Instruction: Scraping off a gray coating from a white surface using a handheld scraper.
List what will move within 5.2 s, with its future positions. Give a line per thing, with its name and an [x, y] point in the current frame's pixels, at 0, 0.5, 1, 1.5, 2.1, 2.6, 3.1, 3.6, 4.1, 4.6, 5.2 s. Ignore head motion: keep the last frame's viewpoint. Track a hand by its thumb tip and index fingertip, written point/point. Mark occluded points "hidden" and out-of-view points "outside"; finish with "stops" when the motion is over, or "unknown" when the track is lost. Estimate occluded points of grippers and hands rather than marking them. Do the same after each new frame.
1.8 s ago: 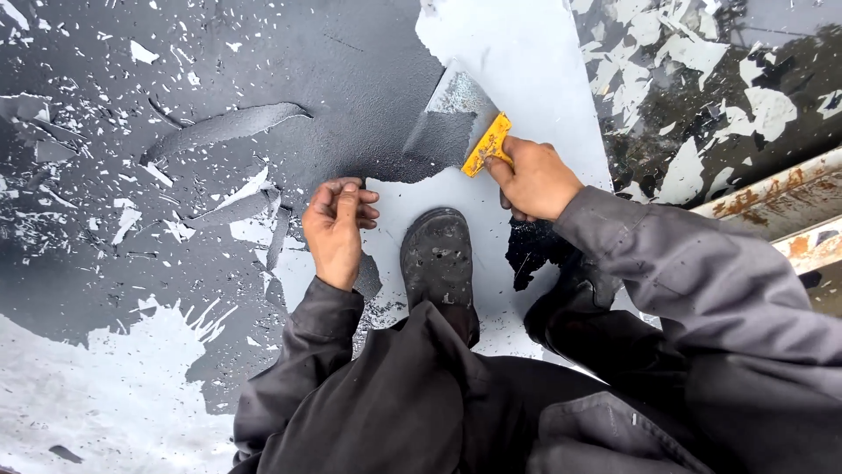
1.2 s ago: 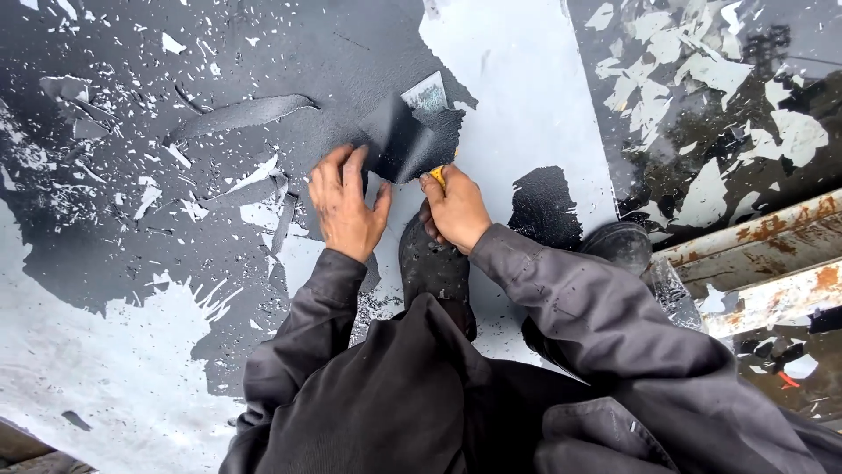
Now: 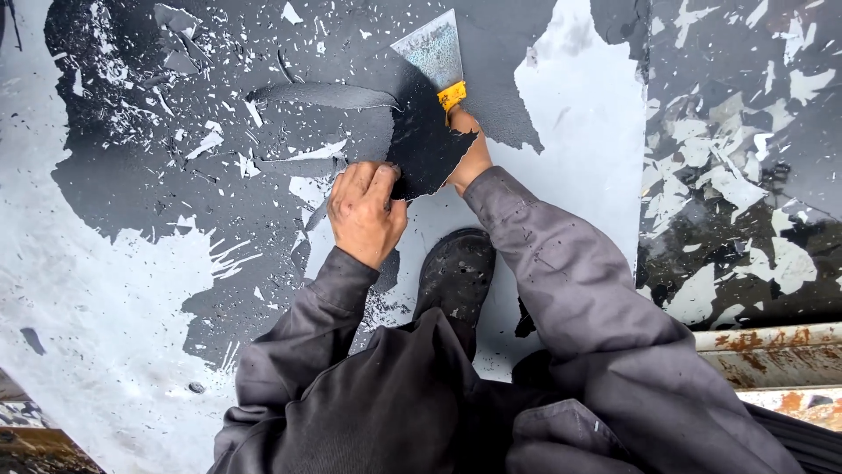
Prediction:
yellow-handled metal scraper: [441, 72] [298, 31] [382, 133] [532, 239] [524, 210] [467, 64] [360, 111] [542, 213] [509, 145] [490, 91] [458, 73]
broad peeled coating sheet with white underside: [424, 142] [329, 151] [219, 185] [755, 85] hidden hidden hidden hidden hidden hidden hidden
narrow gray coating strip: hidden hidden hidden hidden hidden [467, 92] [226, 111] stops
large pointed gray coating sheet: hidden hidden hidden hidden hidden hidden hidden hidden [514, 130] [476, 63] [486, 59]
left hand: [393, 196]/[393, 175] [339, 194]/[324, 187] [261, 222]/[260, 211] [681, 191]/[686, 190] [506, 201]/[492, 204] [456, 125]/[467, 147] [385, 184]/[394, 190] [522, 193]/[526, 199] [489, 137]/[484, 149] [439, 128]/[440, 134] [468, 170]/[458, 164]
right hand: [422, 128]/[422, 117] [312, 89]/[329, 73] [396, 169]/[397, 179] [522, 240]/[510, 240] [513, 237]/[502, 240] [471, 107]/[465, 118] [392, 143]/[385, 145] [540, 242]/[526, 247] [508, 178]/[493, 187] [487, 119]/[482, 134] [452, 80]/[449, 97]

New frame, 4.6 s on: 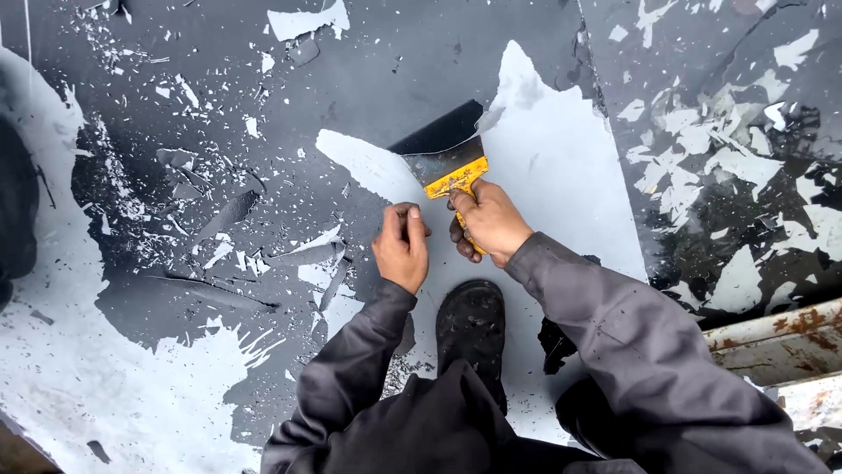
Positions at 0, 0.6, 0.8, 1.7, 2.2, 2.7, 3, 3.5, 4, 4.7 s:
yellow-handled metal scraper: [450, 166] [419, 155] [417, 91] [211, 280] [471, 182] [385, 13] [440, 185] [352, 140] [360, 143] [447, 277]
large pointed gray coating sheet: [441, 129] [450, 123] [427, 110] [245, 319] [314, 305] stops
left hand: [412, 207]/[415, 209] [450, 235]/[439, 231] [455, 236]/[442, 232] [464, 261]/[454, 237] [463, 258]/[461, 245] [457, 213]/[452, 189] [445, 240]/[443, 223] [424, 247]/[408, 226] [421, 244]/[407, 227] [424, 293]/[440, 300]
right hand: [453, 192]/[452, 205] [415, 162]/[416, 176] [414, 147]/[419, 158] [244, 260]/[255, 253] [482, 207]/[473, 216] [401, 54]/[401, 71] [453, 204]/[454, 216] [363, 156]/[370, 172] [383, 181]/[387, 186] [463, 293]/[471, 295]

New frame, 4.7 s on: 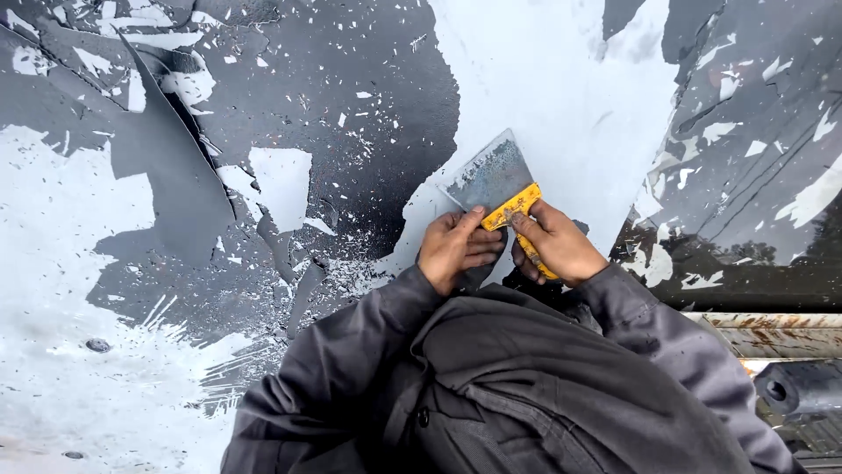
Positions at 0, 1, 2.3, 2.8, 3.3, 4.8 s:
yellow-handled metal scraper: [501, 194] [315, 65] [375, 44] [640, 45] [453, 143] [466, 148]
left hand: [473, 201]/[473, 215] [294, 169]/[311, 175] [351, 209]/[340, 213] unknown
right hand: [518, 216]/[515, 220] [336, 115]/[332, 127] [401, 71]/[398, 80] [626, 99]/[605, 93] [467, 177]/[470, 143] [461, 165]/[457, 175]

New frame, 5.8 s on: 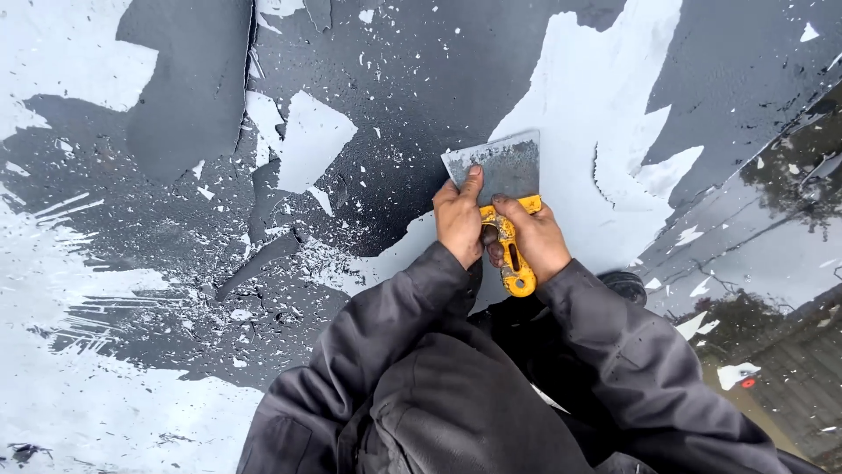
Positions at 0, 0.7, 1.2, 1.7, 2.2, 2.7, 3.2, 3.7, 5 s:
yellow-handled metal scraper: [503, 190] [522, 212] [438, 168] [519, 210] [481, 126] [575, 156] [405, 100] [562, 152] [499, 100]
left hand: [473, 169]/[483, 175] [502, 182]/[509, 190] [411, 149]/[425, 155] [499, 184]/[509, 190] [464, 96]/[476, 104] [543, 133]/[556, 143] [389, 117]/[413, 111] [527, 150]/[541, 154] [458, 176]/[469, 195]
right hand: [499, 198]/[492, 210] [511, 219]/[500, 230] [440, 182]/[436, 191] [519, 204]/[541, 195] [490, 117]/[513, 105] [579, 142]/[614, 137] [414, 106]/[448, 79] [562, 143]/[595, 145] [503, 95]/[538, 86]

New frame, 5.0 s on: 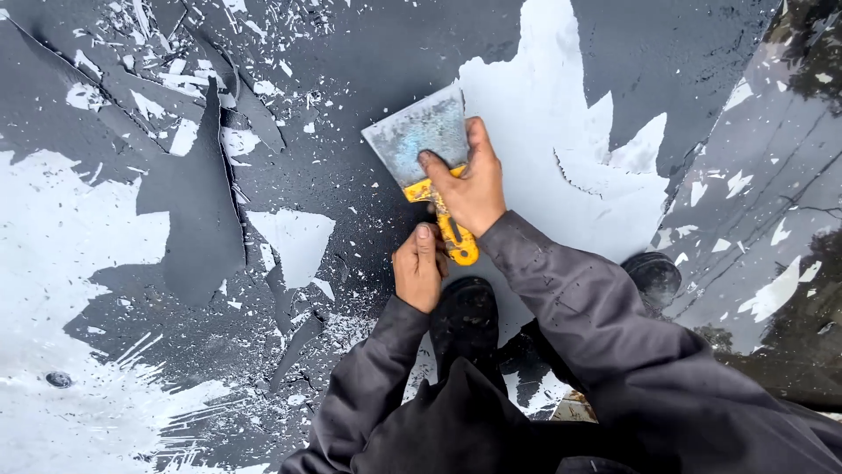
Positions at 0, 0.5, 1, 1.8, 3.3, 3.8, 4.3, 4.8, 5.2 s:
yellow-handled metal scraper: [426, 158] [416, 148] [517, 149] [492, 153] [492, 126] [490, 139] [436, 146] [457, 135] [343, 192]
left hand: [424, 228]/[443, 240] [461, 254]/[451, 251] [463, 245]/[449, 250] [462, 248]/[448, 251] [462, 249]/[445, 253] [462, 248]/[445, 250] [472, 254]/[454, 254] [468, 256]/[448, 255] [462, 263]/[442, 263]
right hand: [429, 153]/[454, 135] [425, 151]/[451, 128] [505, 141]/[534, 125] [478, 146]/[504, 125] [485, 135]/[504, 104] [490, 135]/[514, 110] [447, 152]/[466, 118] [448, 136]/[469, 108] [354, 200]/[367, 175]

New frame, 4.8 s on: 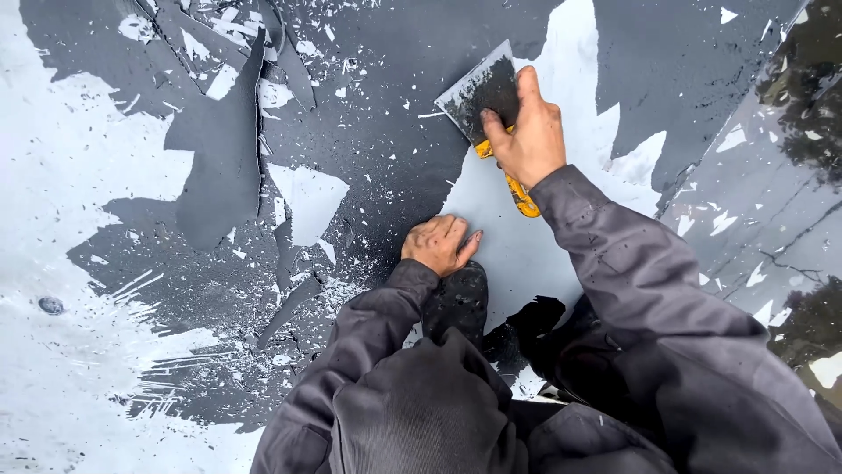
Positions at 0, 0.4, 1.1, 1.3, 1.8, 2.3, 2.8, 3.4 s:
yellow-handled metal scraper: [489, 112] [376, 152] [536, 112] [536, 109] [356, 201] [533, 122] [473, 131] [596, 142]
left hand: [478, 234]/[459, 231] [469, 244]/[450, 242] [503, 90]/[526, 94] [501, 94]/[520, 93] [337, 202]/[360, 184] [503, 127]/[520, 132] [451, 145]/[469, 141] [422, 259]/[411, 224]
right hand: [481, 112]/[505, 88] [384, 161]/[401, 139] [533, 110]/[575, 91] [526, 109]/[568, 91] [365, 195]/[383, 163] [532, 115]/[565, 107] [471, 126]/[505, 111] [587, 140]/[614, 126]

